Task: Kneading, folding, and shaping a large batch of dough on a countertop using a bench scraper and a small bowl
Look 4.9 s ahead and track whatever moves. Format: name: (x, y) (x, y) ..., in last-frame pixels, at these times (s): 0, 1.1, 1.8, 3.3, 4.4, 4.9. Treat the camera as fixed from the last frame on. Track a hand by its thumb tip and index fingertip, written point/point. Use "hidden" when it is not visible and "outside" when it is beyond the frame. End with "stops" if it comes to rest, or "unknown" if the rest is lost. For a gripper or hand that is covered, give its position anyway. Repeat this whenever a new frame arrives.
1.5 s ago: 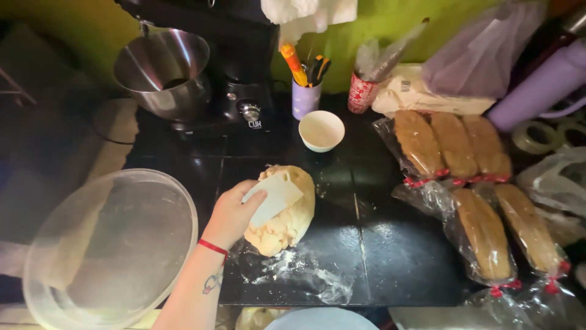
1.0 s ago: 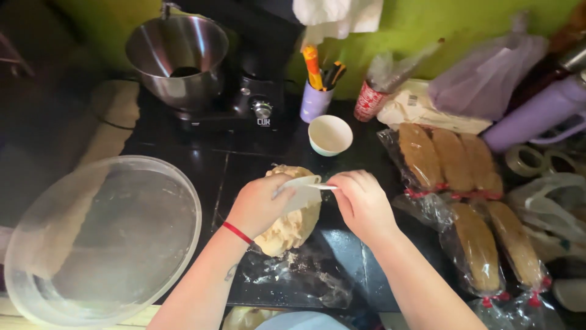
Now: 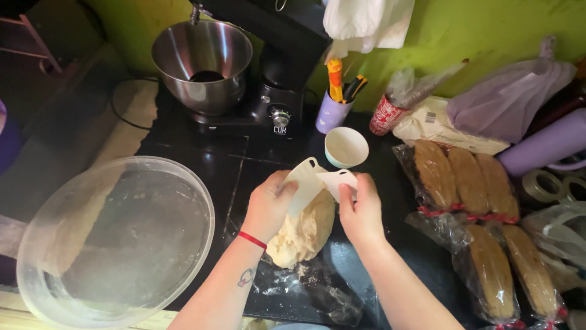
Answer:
large lump of dough: (300, 229) (300, 229) (300, 229) (303, 217) (295, 218) (295, 218)
large white dough scraper: (304, 184) (280, 187) (294, 225) (266, 216) (270, 205) (265, 210)
small white dough scraper: (337, 182) (315, 230) (357, 225) (345, 245) (334, 222) (349, 234)
left hand: (297, 184)/(298, 174) (266, 186)/(270, 178) (272, 208)/(284, 204) (263, 232)/(273, 217) (276, 207)/(272, 195) (258, 211)/(264, 199)
right hand: (343, 186)/(347, 180) (335, 235)/(320, 232) (360, 225)/(358, 218) (350, 248)/(350, 236) (344, 233)/(339, 224) (359, 242)/(354, 236)

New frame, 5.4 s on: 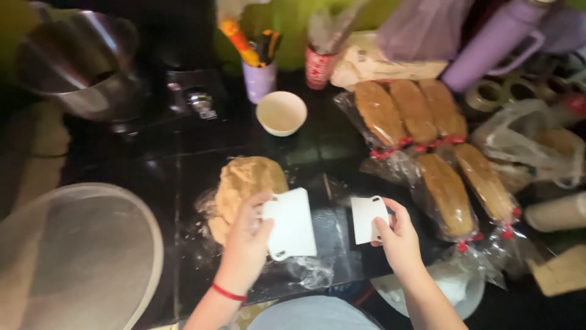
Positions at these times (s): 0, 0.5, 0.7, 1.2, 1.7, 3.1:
large white dough scraper: (289, 225) (375, 216) stops
small white dough scraper: (369, 219) (401, 222) stops
round clear plastic lid: (69, 266) (69, 266) (69, 266) (69, 266) (69, 266) (57, 288)
left hand: (270, 221)/(273, 197) (323, 220)/(333, 227) (291, 215)/(299, 223) (290, 203)/(298, 195) (258, 175)/(260, 152) (120, 253)/(104, 231)
right hand: (377, 221)/(381, 201) (406, 239)/(417, 216) (386, 235)/(391, 214) (282, 174)/(283, 155) (249, 177)/(242, 159) (229, 183)/(227, 176)

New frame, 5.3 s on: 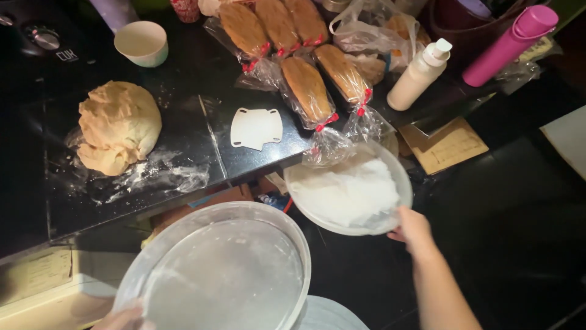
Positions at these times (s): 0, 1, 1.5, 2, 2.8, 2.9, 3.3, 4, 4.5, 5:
large lump of dough: (119, 126) (119, 126) (119, 126) (127, 138) (110, 155) (110, 143) (99, 123) (121, 151) (97, 119) (107, 120)
round clear plastic lid: (216, 273) (315, 177) (315, 177) (315, 177) (315, 177) (315, 177) hidden hidden hidden hidden
round plastic flour tub: (348, 188) (325, 183) (304, 176) (304, 176) (304, 176) (304, 176) hidden hidden hidden hidden
left hand: outside/(150, 304) (255, 208)/(257, 203) (94, 154)/(90, 145) (103, 76)/(116, 108) (117, 217)/(101, 164) (121, 194)/(105, 144) (45, 85)/(57, 81) (112, 144)/(113, 125) (105, 169)/(103, 137) (76, 104)/(76, 97)
right hand: (396, 209)/(392, 212) (356, 187)/(351, 196) (274, 202)/(271, 206) (149, 106)/(158, 102) (119, 186)/(119, 160) (127, 160)/(129, 140) (134, 76)/(141, 83) (119, 141)/(130, 125) (110, 147)/(110, 123) (118, 74)/(124, 79)

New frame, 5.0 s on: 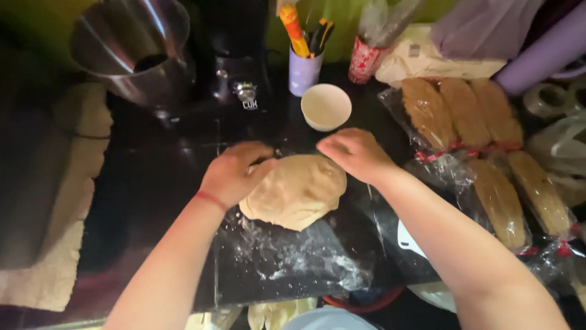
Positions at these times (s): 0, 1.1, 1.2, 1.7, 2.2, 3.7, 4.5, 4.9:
large lump of dough: (293, 191) (287, 187) (287, 175) (301, 222) (308, 238) (289, 187) (280, 185) (258, 197)
left hand: (273, 171)/(267, 158) (292, 175)/(270, 141) (287, 162)/(267, 140) (306, 259)/(292, 206) (307, 280)/(286, 224) (309, 313)/(300, 280) (264, 254)/(265, 249) (232, 243)/(231, 223)
right hand: (318, 149)/(315, 149) (291, 164)/(295, 148) (290, 153)/(300, 147) (322, 237)/(319, 195) (325, 254)/(317, 207) (339, 307)/(318, 270) (313, 176)/(319, 161) (255, 264)/(247, 233)

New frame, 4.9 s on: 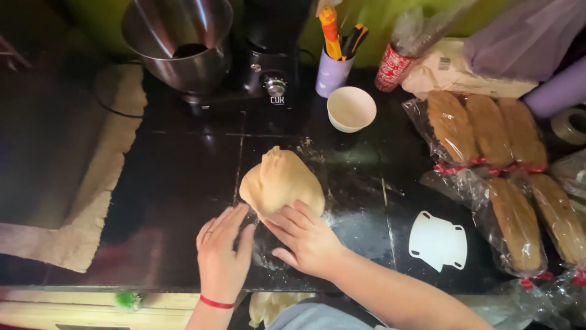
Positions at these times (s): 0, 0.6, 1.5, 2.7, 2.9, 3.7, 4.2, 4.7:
large lump of dough: (281, 186) (290, 181) (342, 192) (318, 216) (312, 185) (322, 220) (311, 193) (312, 189)
left hand: (252, 227)/(252, 208) (317, 230)/(296, 193) (370, 247)/(351, 202) (335, 282)/(324, 231) (334, 238)/(316, 186) (347, 233)/(331, 210) (326, 191)/(314, 152) (313, 160)/(301, 174)
right hand: (271, 251)/(266, 220) (385, 271)/(374, 259) (406, 262)/(402, 254) (337, 271)/(327, 234) (321, 217)/(315, 189) (335, 223)/(333, 207) (321, 192)/(324, 158) (330, 157)/(325, 162)

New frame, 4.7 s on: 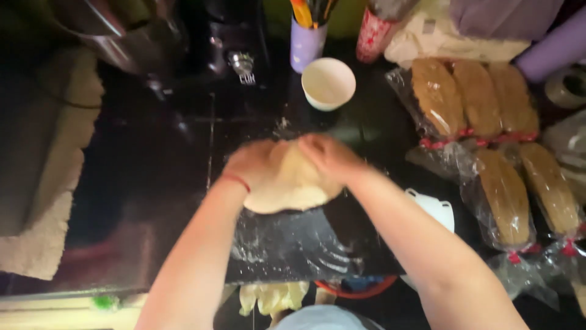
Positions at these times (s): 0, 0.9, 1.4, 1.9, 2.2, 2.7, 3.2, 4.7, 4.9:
large lump of dough: (291, 177) (284, 161) (299, 211) (313, 161) (285, 188) (286, 187) (286, 187) (291, 188) (307, 209)
left hand: (288, 147)/(278, 162) (278, 138)/(266, 121) (289, 232)/(272, 186) (279, 183)/(284, 150) (209, 214)/(213, 187) (219, 227)/(222, 226) (249, 169)/(234, 167) (279, 170)/(266, 156) (319, 209)/(296, 189)
right hand: (305, 142)/(303, 148) (291, 132)/(296, 124) (319, 214)/(316, 174) (343, 187)/(346, 159) (318, 240)/(307, 230) (368, 239)/(360, 229) (375, 236)/(366, 228) (280, 137)/(288, 148) (288, 175)/(294, 174)

